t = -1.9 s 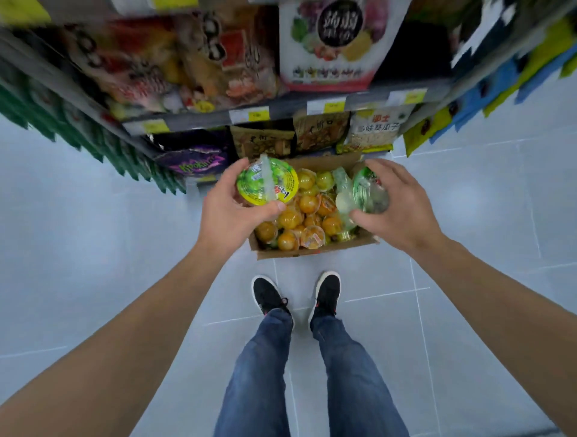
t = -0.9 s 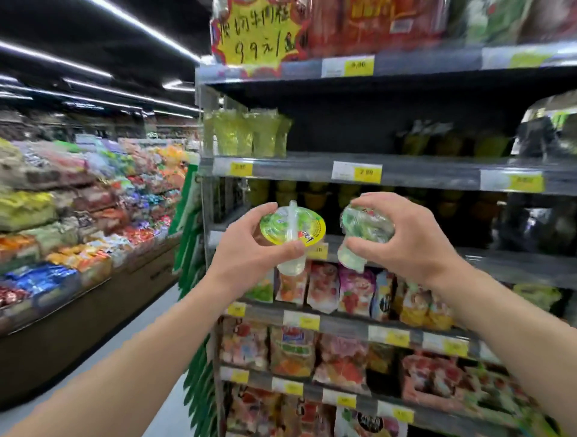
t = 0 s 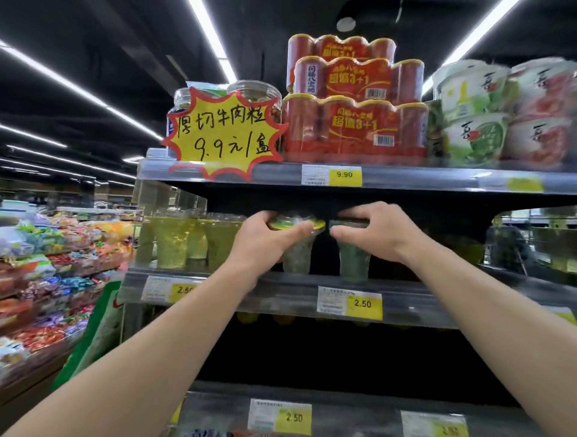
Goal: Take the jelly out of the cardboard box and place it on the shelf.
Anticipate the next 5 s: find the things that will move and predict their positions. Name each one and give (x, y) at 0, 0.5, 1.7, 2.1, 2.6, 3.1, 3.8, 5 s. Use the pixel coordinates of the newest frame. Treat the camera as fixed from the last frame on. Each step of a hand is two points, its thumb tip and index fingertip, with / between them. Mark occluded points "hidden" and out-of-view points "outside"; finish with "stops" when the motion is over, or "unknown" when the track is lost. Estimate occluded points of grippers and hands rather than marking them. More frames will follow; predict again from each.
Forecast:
pale green jelly cup with green lid: (353, 250) (357, 248) (344, 248) (326, 245) stops
left hand: (318, 223)/(292, 221) (304, 228)/(288, 197) (296, 227)/(302, 216) (292, 227)/(297, 215) (318, 233)/(316, 207) outside outside outside
right hand: (331, 228)/(338, 213) (366, 221)/(355, 205) (349, 229)/(341, 217) (331, 225)/(325, 216) (360, 258)/(355, 229) outside unknown

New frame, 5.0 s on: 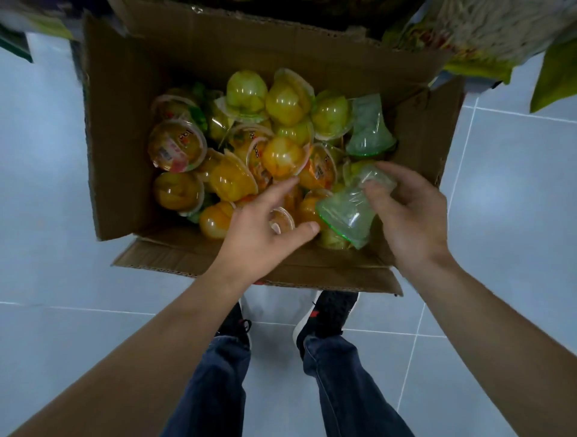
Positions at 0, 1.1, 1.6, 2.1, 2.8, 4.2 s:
pale green jelly cup with green lid: (353, 209) (243, 176) hidden hidden hidden hidden
pale green jelly cup with green lid: (370, 128) (362, 159) hidden hidden hidden hidden
left hand: (318, 224)/(298, 172) (257, 196)/(218, 136) unknown
right hand: (368, 178)/(373, 163) (346, 154)/(376, 125) unknown

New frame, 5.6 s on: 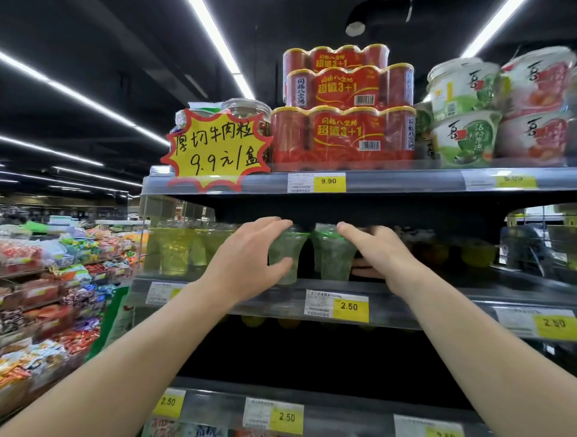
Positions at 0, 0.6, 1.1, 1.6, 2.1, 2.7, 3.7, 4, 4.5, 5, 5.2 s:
left hand: (290, 257)/(290, 216) (285, 264)/(280, 219) outside outside unknown
right hand: (333, 220)/(348, 229) (349, 243)/(373, 222) outside unknown

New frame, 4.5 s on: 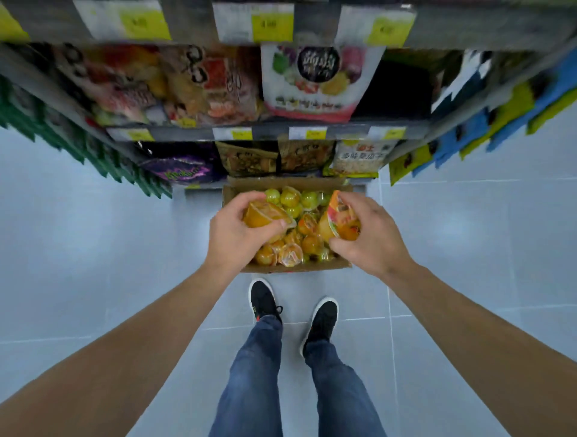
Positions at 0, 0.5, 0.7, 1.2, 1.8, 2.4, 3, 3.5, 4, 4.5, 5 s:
orange jelly cup with colorful lid: (339, 221) outside hidden hidden hidden hidden hidden hidden hidden hidden hidden
right hand: (331, 241)/(339, 194) outside unknown

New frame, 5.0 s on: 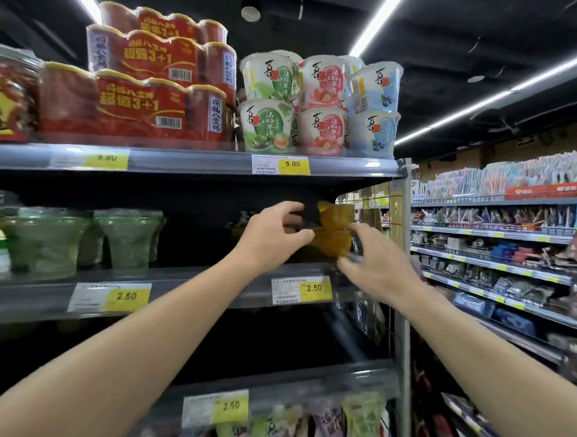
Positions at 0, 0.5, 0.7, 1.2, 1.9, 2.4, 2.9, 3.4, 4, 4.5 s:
left hand: (313, 234)/(303, 205) (264, 434)/(255, 374) outside outside outside outside outside outside outside outside
right hand: (338, 257)/(345, 225) outside/(301, 380) outside outside unknown

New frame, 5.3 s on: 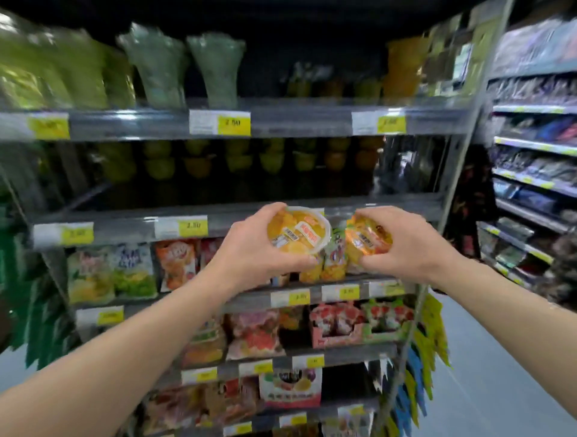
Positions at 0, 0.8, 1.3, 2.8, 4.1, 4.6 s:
orange jelly cup with white-rimmed lid: (298, 233) (348, 50) (356, 37) (379, 47) (374, 52) hidden
orange jelly cup with colorful lid: (367, 239) (401, 62) (388, 78) (379, 81) (372, 84) hidden
left hand: (314, 261)/(289, 201) (369, 63)/(327, 25) (378, 29)/(333, 17) (367, 70)/(358, 32) (311, 233)/(300, 194) outside/(270, 422)
right hand: (360, 262)/(355, 212) (386, 71)/(387, 49) (373, 78)/(387, 29) (385, 65)/(390, 23) (330, 249)/(326, 212) outside/(313, 430)

